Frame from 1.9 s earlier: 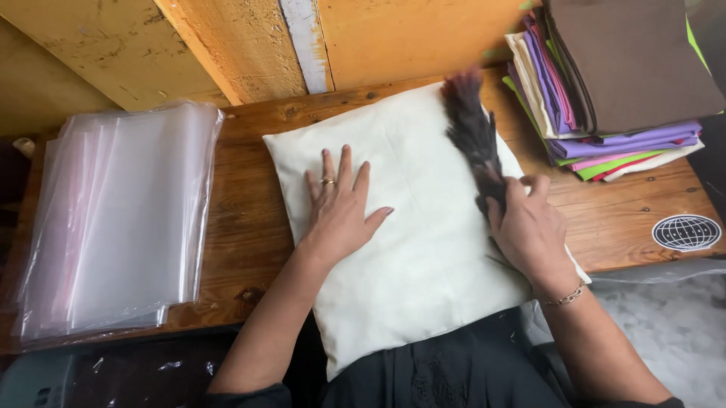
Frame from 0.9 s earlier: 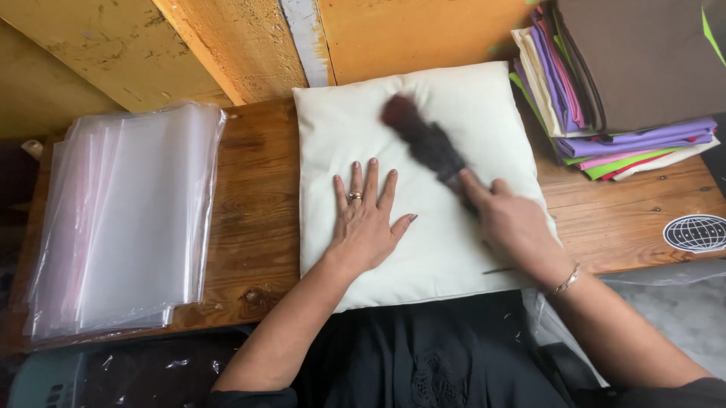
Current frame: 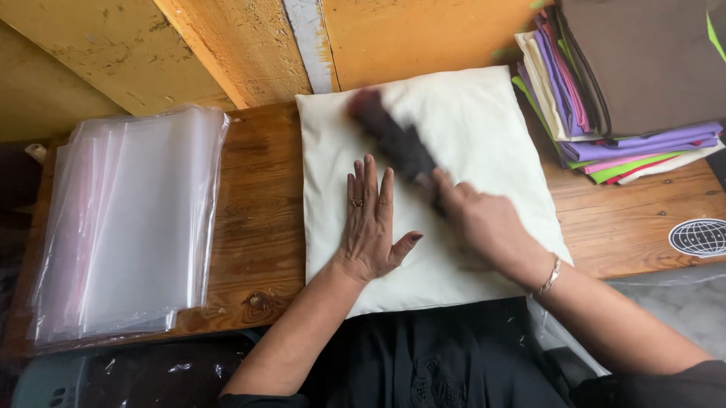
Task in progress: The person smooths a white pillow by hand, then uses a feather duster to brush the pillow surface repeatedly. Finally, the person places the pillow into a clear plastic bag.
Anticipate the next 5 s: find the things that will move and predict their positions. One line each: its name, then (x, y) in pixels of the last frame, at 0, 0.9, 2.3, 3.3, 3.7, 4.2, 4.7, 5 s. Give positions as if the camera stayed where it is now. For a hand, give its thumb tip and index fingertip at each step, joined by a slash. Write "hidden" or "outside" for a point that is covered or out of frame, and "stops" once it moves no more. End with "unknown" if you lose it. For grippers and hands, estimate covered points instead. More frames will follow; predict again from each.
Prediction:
white pillow: (429, 187) (429, 187) (412, 192) (419, 187) stops
dark feather duster: (414, 164) (492, 140) (484, 165) (394, 195) (498, 138) (497, 137) (422, 190) (527, 155)
left hand: (425, 236)/(389, 170) (412, 243)/(376, 168) (412, 232)/(375, 193) (383, 195)/(350, 160) (397, 210)/(369, 173) (399, 210)/(372, 176) (394, 213)/(369, 181) (397, 209)/(370, 175)
right hand: (452, 209)/(441, 172) (505, 180)/(505, 152) (500, 214)/(509, 180) (438, 230)/(423, 198) (512, 193)/(514, 160) (511, 165)/(511, 149) (455, 232)/(452, 211) (527, 202)/(532, 196)

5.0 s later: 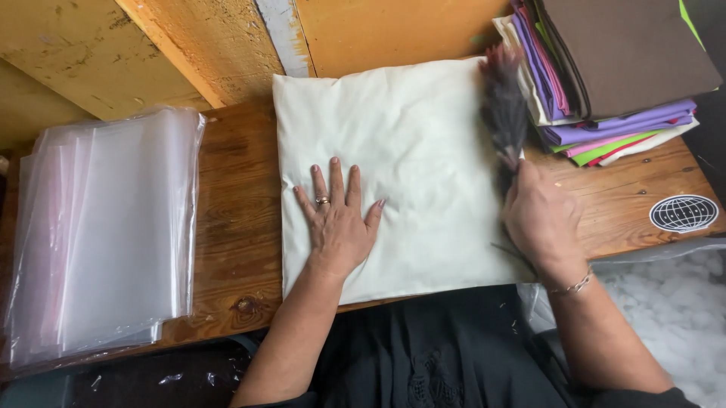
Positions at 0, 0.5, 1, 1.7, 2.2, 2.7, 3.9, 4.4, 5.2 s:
white pillow: (403, 181) (403, 181) (409, 195) (406, 203) (406, 203) (406, 203) (406, 203) (404, 209) (390, 224)
dark feather duster: (508, 142) (500, 152) (397, 192) (428, 153) (389, 187) (355, 212) (385, 216) (490, 172) (395, 154)
left hand: (382, 203)/(353, 170) (380, 206)/(350, 171) (387, 235)/(351, 200) (360, 184)/(329, 149) (358, 189)/(335, 162) (362, 192)/(338, 156) (364, 187)/(333, 151) (384, 191)/(351, 145) (446, 265)/(437, 213)
right hand: (511, 188)/(516, 183) (512, 195)/(512, 177) (439, 222)/(422, 192) (447, 198)/(447, 162) (433, 220)/(416, 190) (404, 228)/(387, 200) (438, 246)/(420, 217) (494, 211)/(507, 199) (416, 164)/(408, 150)

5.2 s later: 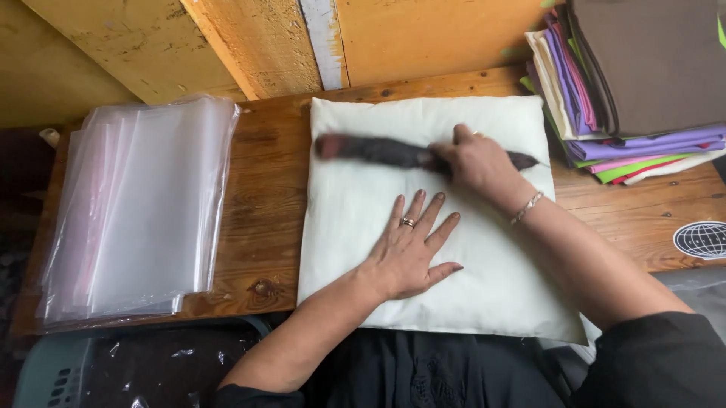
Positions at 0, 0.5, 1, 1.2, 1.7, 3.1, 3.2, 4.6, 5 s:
dark feather duster: (420, 155) (401, 168) (406, 177) (474, 135) (517, 156) (550, 163) (541, 159) stops
left hand: (462, 267)/(457, 216) (463, 266)/(457, 217) (462, 263)/(447, 228) (464, 261)/(454, 207) (463, 259)/(447, 205) (414, 224)/(386, 182) (418, 228)/(388, 186) (157, 234)/(142, 222) (157, 209)/(146, 201)
right hand: (440, 167)/(433, 153) (424, 168)/(417, 166) (438, 187)/(433, 185) (492, 154)/(492, 156) (529, 178)/(531, 177) (535, 194)/(567, 164) (494, 217)/(515, 172) (356, 224)/(369, 217) (351, 216)/(363, 209)

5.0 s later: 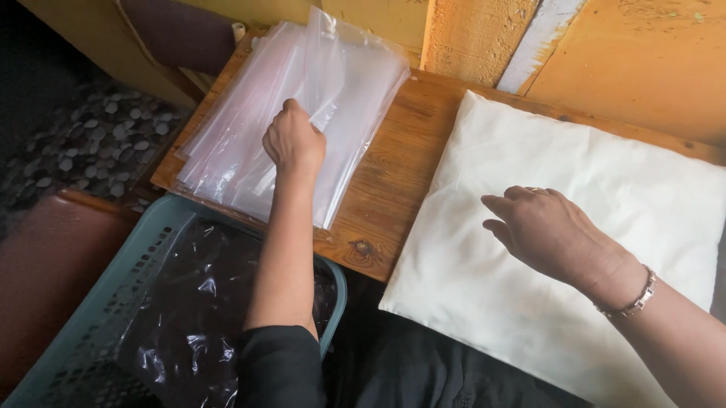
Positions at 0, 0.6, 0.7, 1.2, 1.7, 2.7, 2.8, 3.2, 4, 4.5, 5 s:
white pillow: (564, 244) (564, 244) (564, 244) (564, 244) (564, 244) (564, 244) (564, 244) (564, 244) (559, 253) (575, 254) (572, 277)
clear plastic zip bag: (312, 119) (384, 165) (386, 165) (396, 165) (525, 197) (427, 144) (415, 162) (405, 176) (409, 165) (393, 164) (388, 162)
left hand: (303, 131)/(299, 120) (474, 225)/(473, 216) (487, 230)/(481, 219) (375, 167)/(381, 150) (380, 161)/(381, 143) (385, 119)/(385, 53) (428, 139)/(428, 89) (544, 239)/(522, 198) (463, 172)/(468, 177) (485, 218)/(468, 181) (492, 211)/(472, 169)
right hand: (490, 224)/(504, 222) (471, 175)/(484, 167) (478, 179)/(487, 169) (502, 184)/(495, 176) (667, 202)/(658, 206) (565, 206)/(567, 220) (550, 207)/(552, 219) (533, 203)/(538, 219) (595, 161)/(620, 129) (572, 191)/(588, 170) (545, 314)/(555, 259)

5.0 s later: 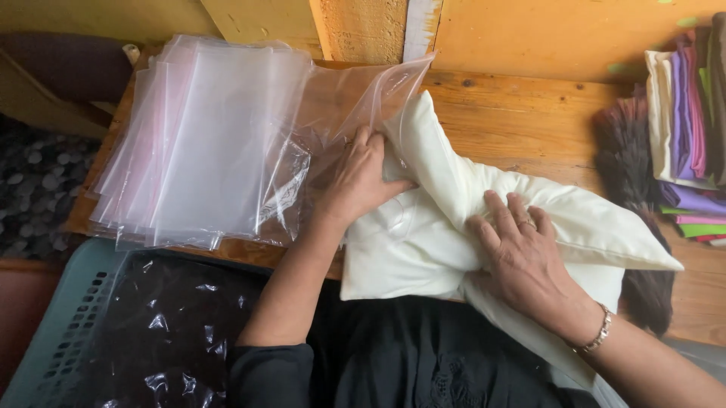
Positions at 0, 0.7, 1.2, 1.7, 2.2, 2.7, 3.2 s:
white pillow: (493, 232) (583, 204) (548, 223) (537, 206) (526, 195) (509, 183) (489, 194)
clear plastic zip bag: (301, 159) (319, 155) (324, 162) (317, 155) (327, 127) (329, 125) (312, 164)
left hand: (411, 186)/(384, 149) (393, 164)/(421, 110) (379, 169)/(406, 97) (420, 186)/(460, 137) (402, 222)/(431, 158) (407, 254)/(425, 186) (458, 137)/(430, 77)
right hand: (480, 273)/(476, 220) (663, 196)/(666, 157) (603, 207)/(542, 167) (571, 178)/(522, 131) (541, 181)/(529, 113) (532, 169)/(536, 101) (508, 214)/(494, 160)

